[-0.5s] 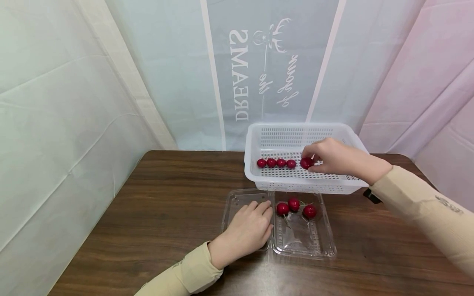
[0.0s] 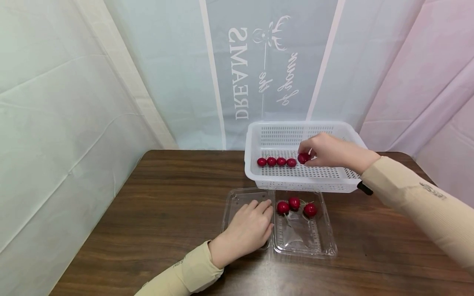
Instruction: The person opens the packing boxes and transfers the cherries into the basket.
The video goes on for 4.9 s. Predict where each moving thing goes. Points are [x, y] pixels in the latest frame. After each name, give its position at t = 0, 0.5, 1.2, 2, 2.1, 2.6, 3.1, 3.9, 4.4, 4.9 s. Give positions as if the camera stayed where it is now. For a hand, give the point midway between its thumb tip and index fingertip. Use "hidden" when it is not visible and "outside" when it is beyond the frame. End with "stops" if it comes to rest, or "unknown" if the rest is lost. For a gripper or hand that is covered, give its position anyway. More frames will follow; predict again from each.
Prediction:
red cherry: [304, 158] [301, 153] [299, 149] [295, 148] [295, 148] [296, 149] [298, 152] [298, 156] [299, 159] [299, 161]
right hand: [309, 162] [307, 158] [305, 153] [302, 151] [302, 151] [303, 152] [304, 156] [305, 159] [307, 161] [306, 163]

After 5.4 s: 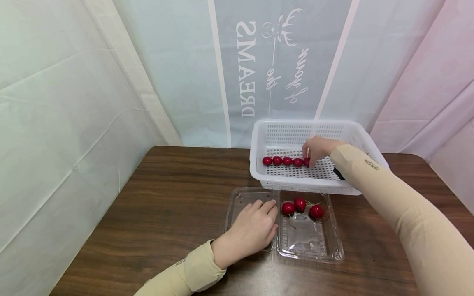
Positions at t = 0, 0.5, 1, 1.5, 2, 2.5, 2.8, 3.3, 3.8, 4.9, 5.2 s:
right hand: [314, 164] [313, 162] [314, 154] [317, 151] [319, 153] [320, 160] [322, 167] [319, 179] [317, 193] [318, 217] [319, 219]

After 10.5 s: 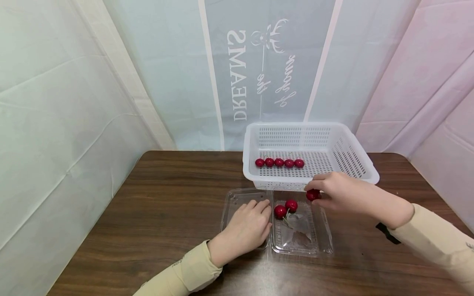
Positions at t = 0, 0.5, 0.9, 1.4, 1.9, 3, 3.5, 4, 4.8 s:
red cherry: [313, 195] [314, 190] [313, 184] [312, 172] [312, 162] [311, 152] [306, 150] stops
right hand: [315, 201] [315, 195] [313, 188] [312, 176] [314, 166] [314, 157] [311, 153] [309, 154] [312, 157]

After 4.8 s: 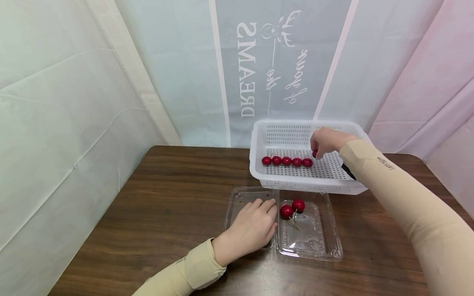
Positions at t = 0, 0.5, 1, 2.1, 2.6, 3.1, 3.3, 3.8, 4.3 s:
red cherry: [315, 153] [315, 157] [316, 159] [316, 162] [318, 163] stops

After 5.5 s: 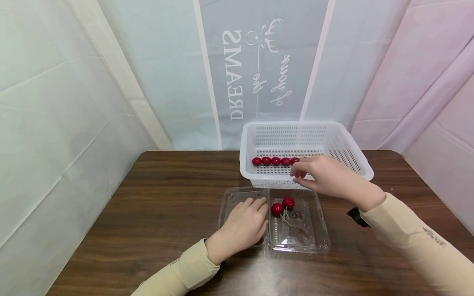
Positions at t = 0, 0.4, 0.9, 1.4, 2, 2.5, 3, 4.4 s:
red cherry: [277, 210] [277, 210] [277, 210] [277, 210] [277, 210] [281, 216] stops
right hand: [299, 181] [299, 189] [295, 201] [290, 208] [282, 210] [285, 215] [285, 215] [287, 220]

